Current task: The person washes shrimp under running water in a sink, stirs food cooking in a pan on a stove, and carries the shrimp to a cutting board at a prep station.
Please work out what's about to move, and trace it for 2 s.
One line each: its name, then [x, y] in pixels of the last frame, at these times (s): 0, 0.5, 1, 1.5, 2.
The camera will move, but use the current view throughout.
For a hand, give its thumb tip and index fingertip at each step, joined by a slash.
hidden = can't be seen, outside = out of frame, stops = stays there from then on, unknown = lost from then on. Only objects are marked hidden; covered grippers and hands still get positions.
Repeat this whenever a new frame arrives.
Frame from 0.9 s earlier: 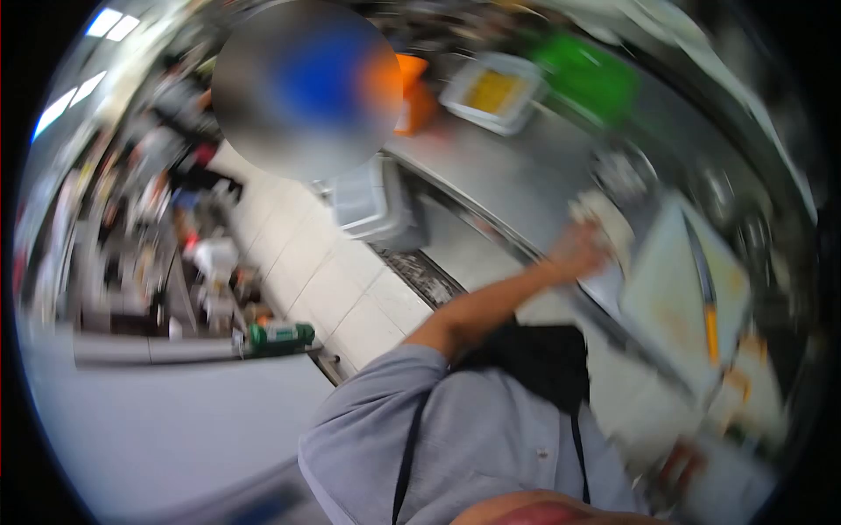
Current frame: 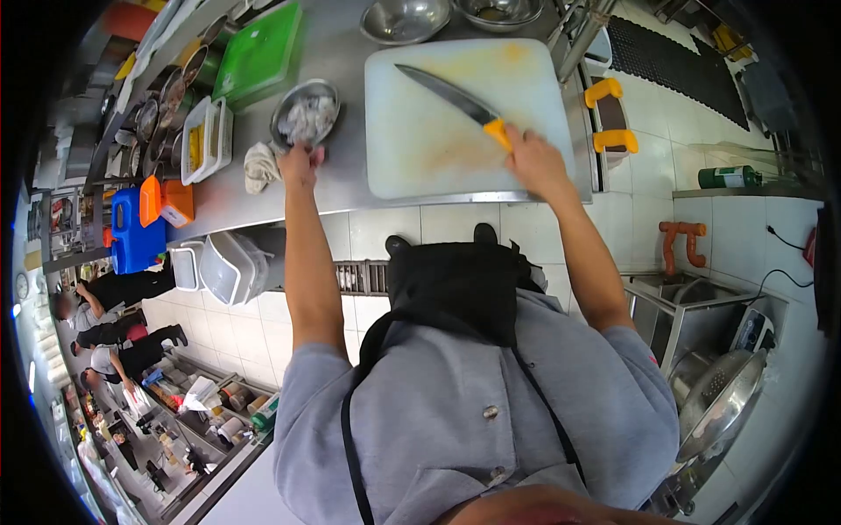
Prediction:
yellow-handled knife: [463, 102] [507, 124] [481, 102] stops
left hand: [304, 138]/[307, 141] [305, 206]/[307, 210] [331, 260]/[334, 267] [345, 249]/[349, 252] [361, 257]/[364, 260]
right hand: [514, 154]/[512, 129] [545, 169]/[548, 144] [533, 153]/[531, 125] stops

